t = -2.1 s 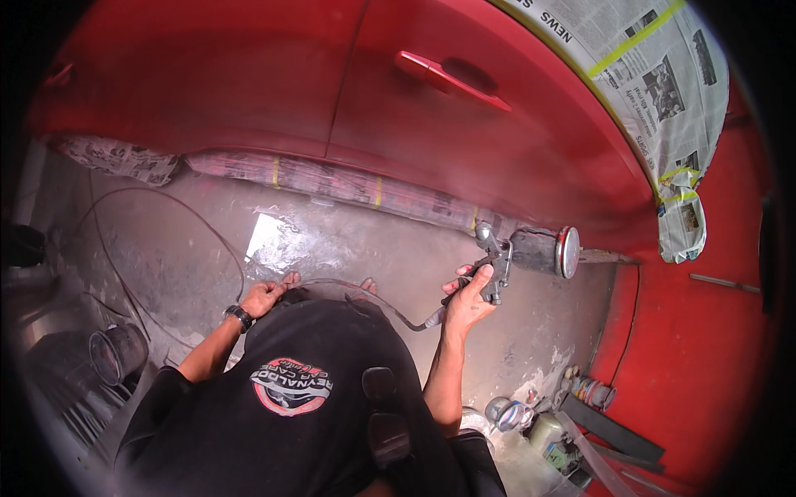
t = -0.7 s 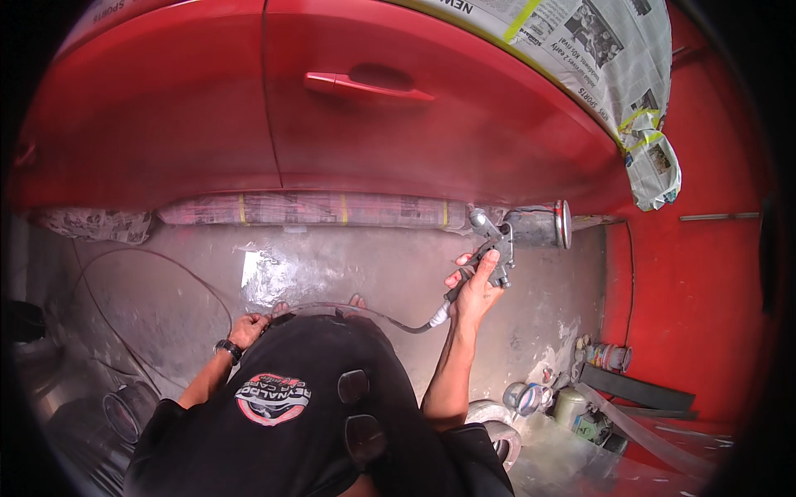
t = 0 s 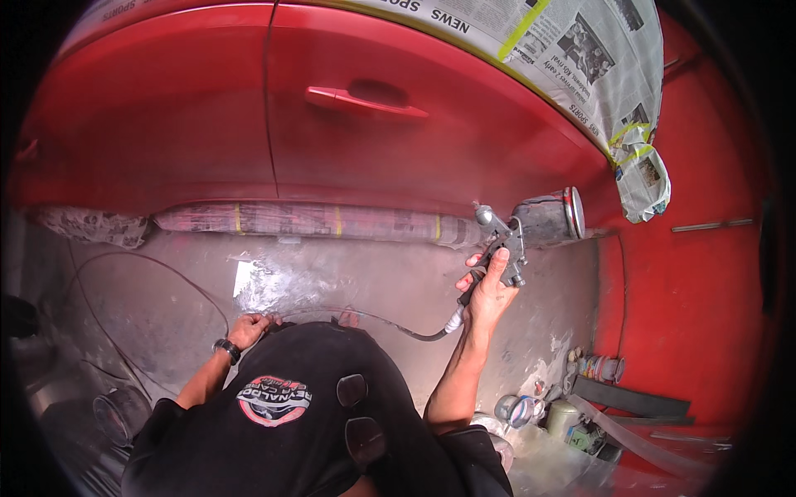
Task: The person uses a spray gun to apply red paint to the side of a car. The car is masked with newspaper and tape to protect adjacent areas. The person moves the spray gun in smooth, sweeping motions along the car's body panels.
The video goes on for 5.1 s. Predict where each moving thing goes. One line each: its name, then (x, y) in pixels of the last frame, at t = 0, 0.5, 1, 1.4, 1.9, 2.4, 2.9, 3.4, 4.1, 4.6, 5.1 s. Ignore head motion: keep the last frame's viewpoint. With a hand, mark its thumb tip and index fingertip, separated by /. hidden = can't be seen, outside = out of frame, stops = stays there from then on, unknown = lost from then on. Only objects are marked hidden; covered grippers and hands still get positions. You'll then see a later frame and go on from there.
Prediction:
metal spray gun with paint cup: (511, 237) (502, 206) (533, 162) (543, 188) (554, 210) (536, 218) (560, 224) (551, 196) (549, 257) (625, 223) (630, 193)
long thin air hose: (350, 312) (358, 309) (385, 309) (385, 308) (378, 315) (376, 311) (400, 303) (401, 295) (395, 318) (476, 308) (504, 289)
left hand: (269, 318)/(266, 332) (277, 315)/(275, 328) (289, 315)/(285, 328) (287, 313)/(285, 324) (281, 315)/(280, 326) (279, 314)/(276, 328) (305, 320)/(297, 334) (315, 325)/(311, 341) (308, 322)/(302, 335) (360, 315)/(353, 329) (380, 311)/(375, 324)
right hand: (506, 248)/(491, 249) (501, 225)/(484, 227) (535, 168)/(513, 188) (544, 197)/(522, 213) (547, 220)/(529, 229) (531, 232)/(513, 235) (556, 239)/(536, 239) (551, 213)/(524, 209) (551, 268)/(528, 266) (620, 221)/(604, 231) (632, 202)/(610, 204)

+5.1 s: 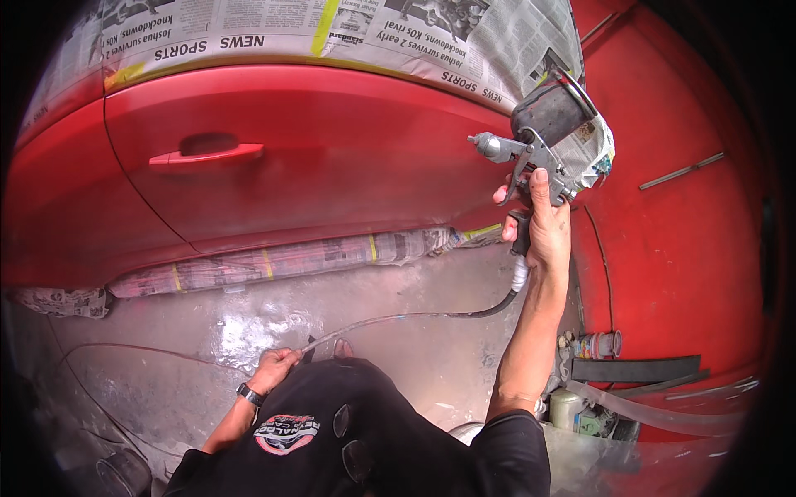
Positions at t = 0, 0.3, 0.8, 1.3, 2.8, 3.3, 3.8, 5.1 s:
metal spray gun with paint cup: (540, 154) (565, 162) (522, 201) (537, 241) (559, 228) (471, 242) (499, 249) (434, 259)
long thin air hose: (402, 316) (413, 329) (395, 325) (394, 331) (411, 318) (367, 327) (366, 324) (334, 335)
left hand: (298, 352)/(297, 366) (301, 351)/(299, 364) (293, 346)/(292, 360) (282, 345)/(278, 361) (280, 342)/(275, 360) (274, 348)/(271, 362) (275, 347)/(273, 361) (266, 357)/(263, 371)
right hand: (541, 166)/(518, 178) (558, 164)/(549, 184) (518, 212)/(501, 220) (531, 245)/(516, 249) (557, 230)/(538, 230) (470, 255)/(457, 254) (486, 258)/(477, 258) (427, 274)/(420, 275)

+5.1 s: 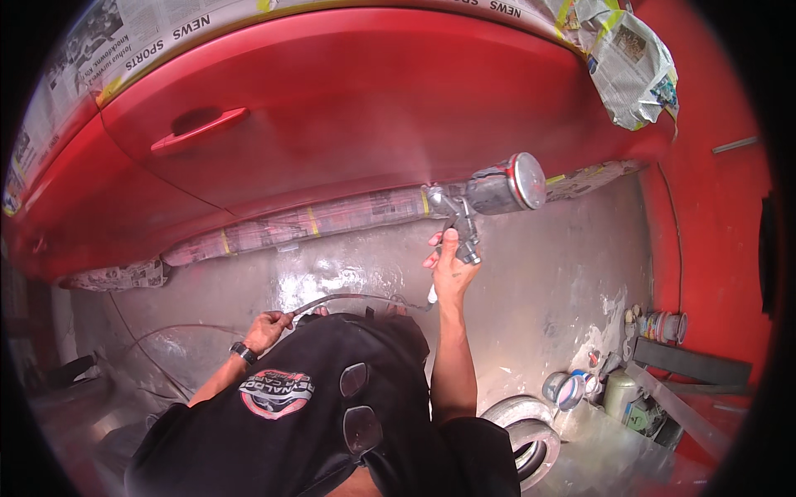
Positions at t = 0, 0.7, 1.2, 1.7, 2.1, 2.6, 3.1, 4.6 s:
metal spray gun with paint cup: (461, 211) (430, 231) (516, 230) (428, 238) (484, 235) (430, 239) (486, 232) (515, 216)
long thin air hose: (352, 296) (345, 296) (368, 295) (343, 308) (356, 306) (341, 308) (351, 305) (349, 302)
right hand: (451, 229)/(447, 231) (424, 244)/(420, 247) (510, 231)/(496, 232) (433, 254)/(411, 252) (485, 246)/(463, 244) (435, 246)/(420, 250) (482, 241)/(465, 243) (500, 229)/(486, 219)

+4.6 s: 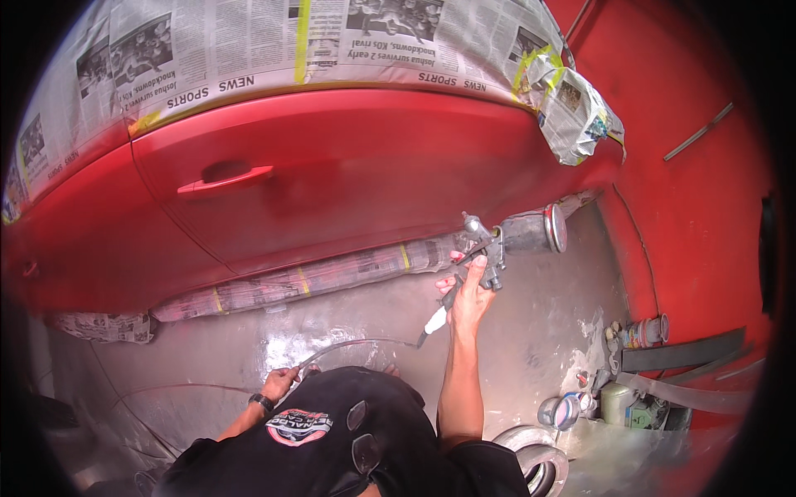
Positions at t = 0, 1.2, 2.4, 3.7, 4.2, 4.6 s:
metal spray gun with paint cup: (493, 246) (569, 258) (546, 240) (557, 235) (584, 237) (563, 223)
long thin air hose: (358, 340) (511, 292) (506, 302) (509, 282) (516, 283) (514, 278)
left hand: (297, 368)/(298, 382) (460, 318)/(455, 330) (469, 340)/(465, 353) (470, 320)/(470, 332) stops
right hand: (483, 257)/(470, 253) (573, 266)/(559, 266) (547, 243)/(536, 249) (563, 238)/(548, 246) (583, 238)/(570, 245) (567, 226)/(554, 232)

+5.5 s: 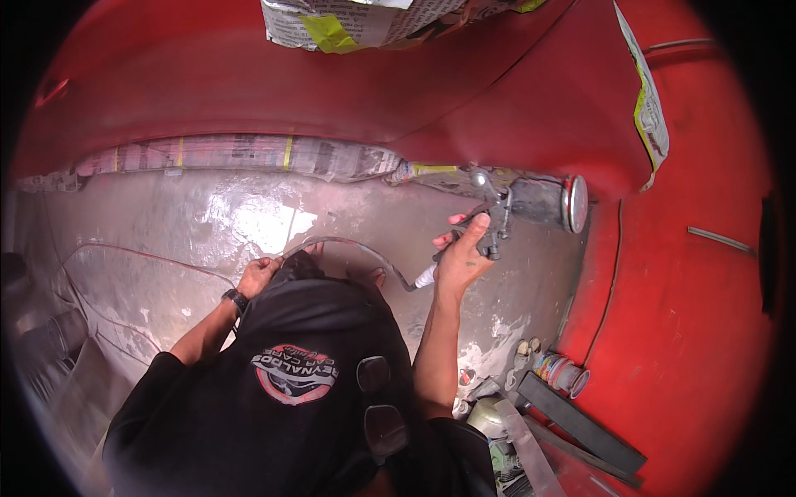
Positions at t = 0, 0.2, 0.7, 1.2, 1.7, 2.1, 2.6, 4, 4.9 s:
metal spray gun with paint cup: (499, 207) (447, 192) (497, 233) (433, 209) (510, 234) (585, 260) (545, 236) (639, 235) (651, 238)
long thin air hose: (348, 241) (345, 236) (353, 247) (346, 238) (404, 256) (466, 276) (458, 286) (546, 267) (574, 273)
left hand: (280, 260)/(279, 274) (280, 258)/(278, 273) (282, 259)/(280, 272) (288, 260)/(286, 273) (313, 269)/(308, 284) (380, 277)/(371, 289) (404, 281)/(393, 293) (503, 260)/(494, 271) (505, 278)/(499, 288)
right hand: (485, 213)/(469, 212) (443, 206)/(432, 208) (479, 235)/(475, 231) (411, 230)/(431, 220) (495, 242)/(493, 236) (576, 260)/(564, 260) (541, 249)/(531, 249) (641, 246)/(629, 240) (652, 244)/(639, 242)

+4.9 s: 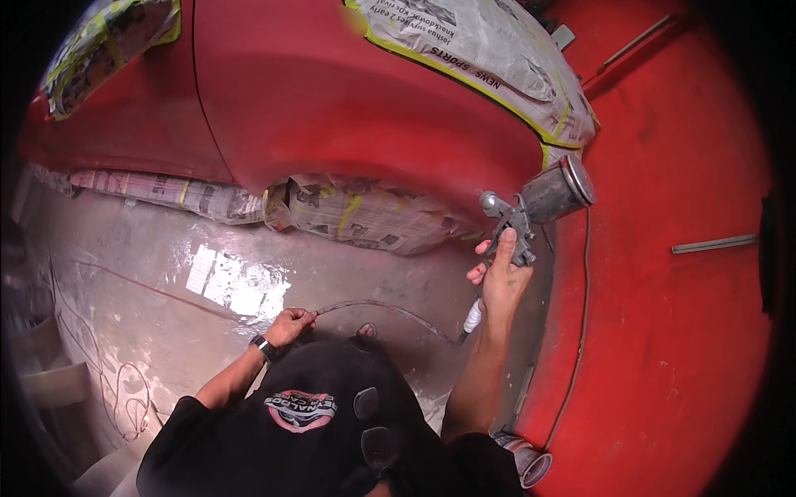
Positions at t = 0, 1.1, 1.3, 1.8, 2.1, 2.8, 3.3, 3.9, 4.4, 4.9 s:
metal spray gun with paint cup: (515, 220) (572, 264) (560, 270) (539, 281) (534, 291) (447, 275) (398, 263) (498, 280) (453, 249) (432, 204)
long thin air hose: (379, 304) (428, 319) (422, 325) (416, 326) (410, 325) (368, 306) (325, 299) (342, 310) (331, 299) (320, 295)
left hand: (313, 314)/(312, 327) (332, 315)/(330, 326) (334, 321)/(331, 332) (324, 316)/(318, 328) (320, 319)/(313, 333) (305, 314)/(296, 327) (277, 319)/(273, 333) (278, 315)/(275, 329) (279, 307)/(279, 321) (265, 313)/(265, 326)
right hand: (511, 228)/(493, 236) (574, 266)/(555, 271) (558, 273)/(540, 278) (538, 286)/(521, 287) (533, 291)/(516, 293) (436, 291)/(436, 291) (383, 280)/(398, 275) (486, 288)/(471, 292) (437, 263)/(438, 267) (419, 215)/(415, 224)

